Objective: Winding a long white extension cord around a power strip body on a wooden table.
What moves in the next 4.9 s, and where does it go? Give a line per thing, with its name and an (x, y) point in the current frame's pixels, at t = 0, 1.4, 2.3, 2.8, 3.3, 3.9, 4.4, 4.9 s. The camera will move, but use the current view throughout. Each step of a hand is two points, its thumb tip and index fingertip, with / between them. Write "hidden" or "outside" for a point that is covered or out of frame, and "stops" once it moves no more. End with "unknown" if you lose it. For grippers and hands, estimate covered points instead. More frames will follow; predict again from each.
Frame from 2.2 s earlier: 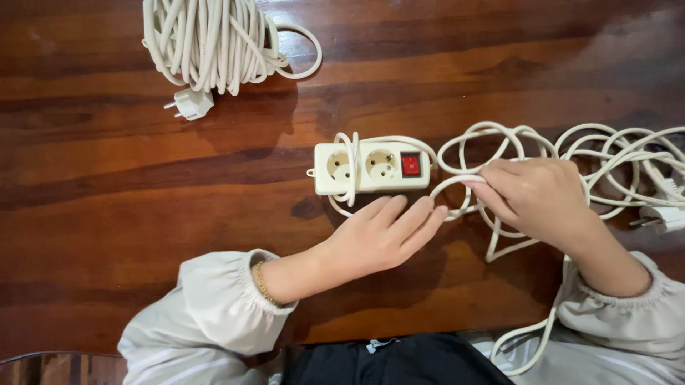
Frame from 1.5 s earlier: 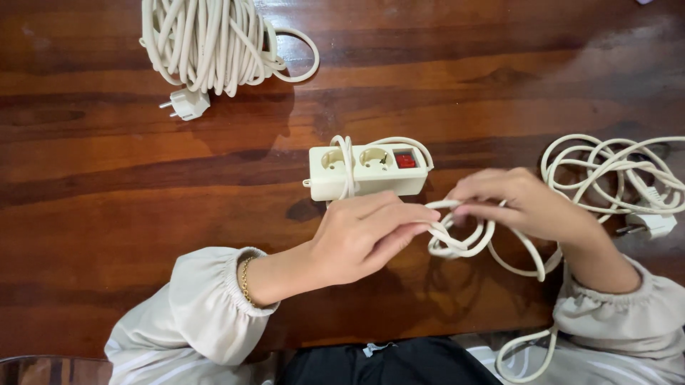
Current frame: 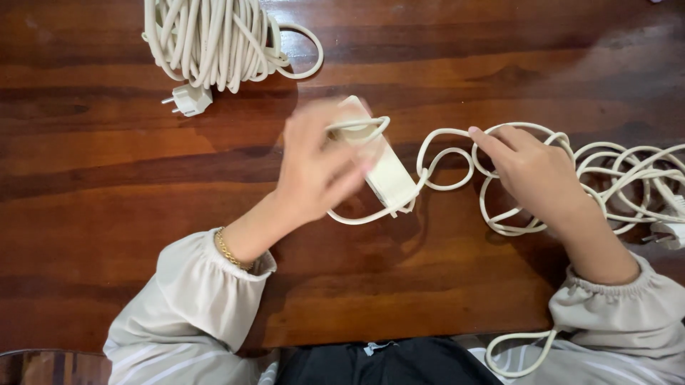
white power strip with red switch: (375, 155) (356, 104) (344, 81) (359, 97) (345, 77) (347, 78) (370, 117) (424, 241)
left hand: (373, 163)/(375, 142) (335, 147)/(340, 89) (339, 123)/(303, 92) (343, 138)/(320, 107) (339, 117)/(307, 96) (343, 118)/(309, 99) (356, 157)/(341, 96) (389, 261)/(418, 207)
right hand: (498, 159)/(476, 132) (465, 215)/(466, 210) (510, 287)/(500, 279) (437, 237)/(405, 202) (424, 211)/(424, 199) (417, 282)/(424, 280) (511, 305)/(504, 289) (560, 164)/(561, 157)

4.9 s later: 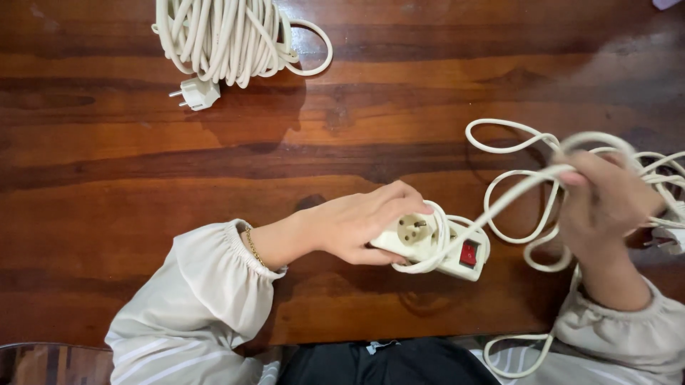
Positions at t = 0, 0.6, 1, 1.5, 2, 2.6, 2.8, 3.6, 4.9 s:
white power strip with red switch: (433, 243) (432, 251) (433, 247) (434, 239) (390, 204) (364, 167) (387, 190) (383, 179) (368, 169)
long white extension cord: (559, 187) (561, 187) (566, 189) (573, 186) (567, 180) (559, 174) (561, 174) (557, 179) (554, 172)
left hand: (396, 263)/(428, 209) (377, 266)/(435, 239) (402, 274)/(424, 216) (390, 258)/(426, 211) (361, 240)/(362, 173) (352, 215)/(321, 147) (370, 236)/(345, 163) (369, 220)/(344, 155) (345, 201)/(333, 147)
right hand: (571, 169)/(571, 162) (471, 153)/(474, 144) (449, 161)/(458, 153) (448, 166)/(457, 159) (453, 189)/(463, 160) (431, 213)/(413, 184) (421, 223)/(405, 190) (570, 198)/(444, 187) (493, 187)/(466, 154)

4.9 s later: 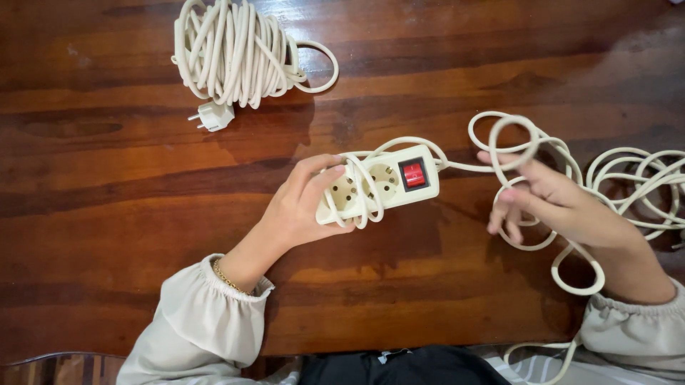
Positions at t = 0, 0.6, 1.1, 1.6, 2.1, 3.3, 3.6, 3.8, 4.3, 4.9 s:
white power strip with red switch: (378, 185) (382, 184) (389, 198) (391, 202) (390, 201) (400, 228) (389, 211) (380, 185) (396, 192) (399, 194)
long white extension cord: (573, 182) (570, 176) (565, 185) (571, 191) (565, 178) (571, 186) (582, 186) (580, 188) (571, 196) (569, 195)
left hand: (356, 217)/(342, 166) (357, 213)/(347, 167) (350, 203)/(369, 194) (355, 205)/(372, 200) (355, 206)/(370, 200) (363, 217)/(376, 231) (354, 235)/(365, 201) (356, 221)/(340, 183) (368, 225)/(367, 183) (377, 235)/(378, 177)
right hand: (508, 198)/(479, 164) (524, 200)/(495, 181) (539, 223)/(502, 196) (655, 219)/(531, 188) (589, 193)/(532, 168) (547, 163)/(527, 135) (514, 179)/(469, 158) (505, 188)/(450, 176) (448, 269)/(419, 261) (444, 300)/(417, 292)

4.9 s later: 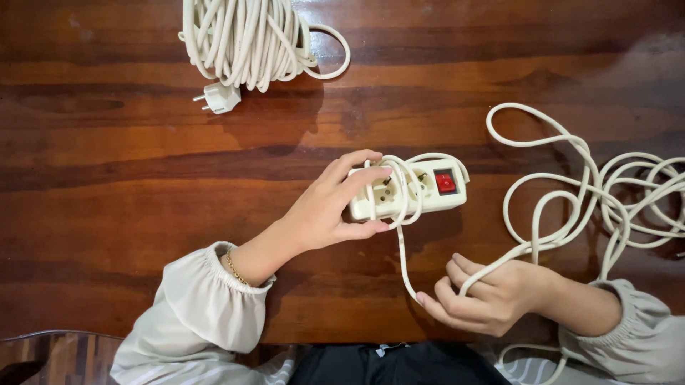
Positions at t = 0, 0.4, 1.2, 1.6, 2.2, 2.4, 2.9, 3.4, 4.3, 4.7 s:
white power strip with red switch: (408, 189) (410, 184) (416, 181) (417, 198) (422, 210) (422, 210) (421, 211) (417, 216) (415, 216) (415, 221)
long white extension cord: (586, 198) (571, 196) (566, 197) (569, 172) (571, 165) (572, 163) (574, 169) (581, 172) stops
left hand: (383, 230)/(387, 170) (391, 231)/(363, 172) (396, 221)/(365, 171) (392, 224)/(369, 177) (392, 234)/(375, 182) (392, 229)/(377, 178) (382, 236)/(389, 174) (373, 248)/(407, 190) (381, 267)/(395, 178) (383, 250)/(390, 187)
right hand: (449, 299)/(421, 289) (412, 288)/(390, 270) (416, 341)/(392, 287) (441, 207)/(450, 194) (445, 174)/(463, 177) (429, 151)/(438, 139) (419, 156)/(410, 139) (413, 168)/(395, 145) (438, 192)/(413, 161) (439, 182)/(415, 165)

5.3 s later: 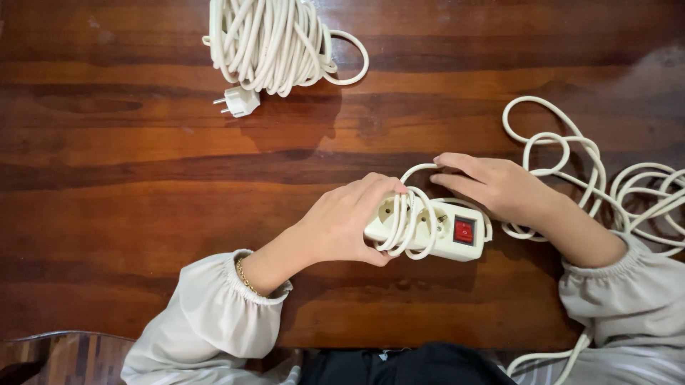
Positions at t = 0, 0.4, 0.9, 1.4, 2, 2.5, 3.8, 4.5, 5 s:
white power strip with red switch: (425, 227) (424, 236) (422, 243) (418, 214) (391, 145) (377, 134) (460, 276) (456, 274) (458, 267)
left hand: (388, 255)/(399, 191) (382, 256)/(405, 194) (385, 257)/(408, 192) (393, 241)/(382, 168) (369, 203)/(355, 141) (369, 201)/(341, 136) (422, 306)/(456, 251) (413, 300)/(452, 283) (414, 316)/(443, 267)
right hand: (459, 196)/(436, 177) (462, 211)/(439, 183) (455, 229)/(436, 189) (440, 240)/(431, 204) (425, 296)/(410, 247) (444, 271)/(416, 246) (448, 253)/(443, 229) (478, 248)/(451, 235) (451, 233)/(441, 225)

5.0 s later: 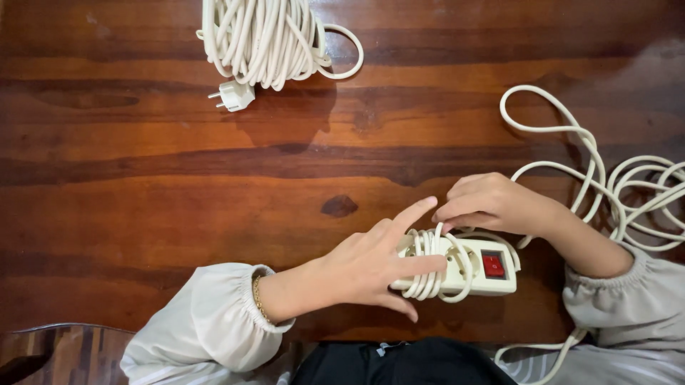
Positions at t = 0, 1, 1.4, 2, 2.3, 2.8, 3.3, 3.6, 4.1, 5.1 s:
white power strip with red switch: (456, 266) (331, 128) (342, 119) (313, 96) (368, 131) (409, 183) (427, 212) (428, 206) (415, 199) (396, 154)
long white extension cord: (594, 182) (598, 185) (553, 214) (555, 221) (535, 246) (543, 220) (529, 222) (529, 226) (582, 205) (585, 211)
left hand: (412, 314)/(442, 266) (331, 192)/(298, 119) (353, 172)/(310, 133) (328, 155)/(276, 117) (368, 180)/(329, 132) (370, 227)/(394, 193) (388, 210)/(454, 257) (391, 220)/(440, 234) (384, 238)/(403, 206) (347, 175)/(365, 134)
right hand: (449, 231)/(439, 222) (444, 210)/(434, 201) (485, 316)/(433, 245) (537, 297)/(483, 262) (503, 357)/(453, 319) (522, 264)/(513, 237) (513, 202)/(518, 187) (506, 217)/(506, 203) (490, 153)/(482, 144) (448, 195)/(431, 179)

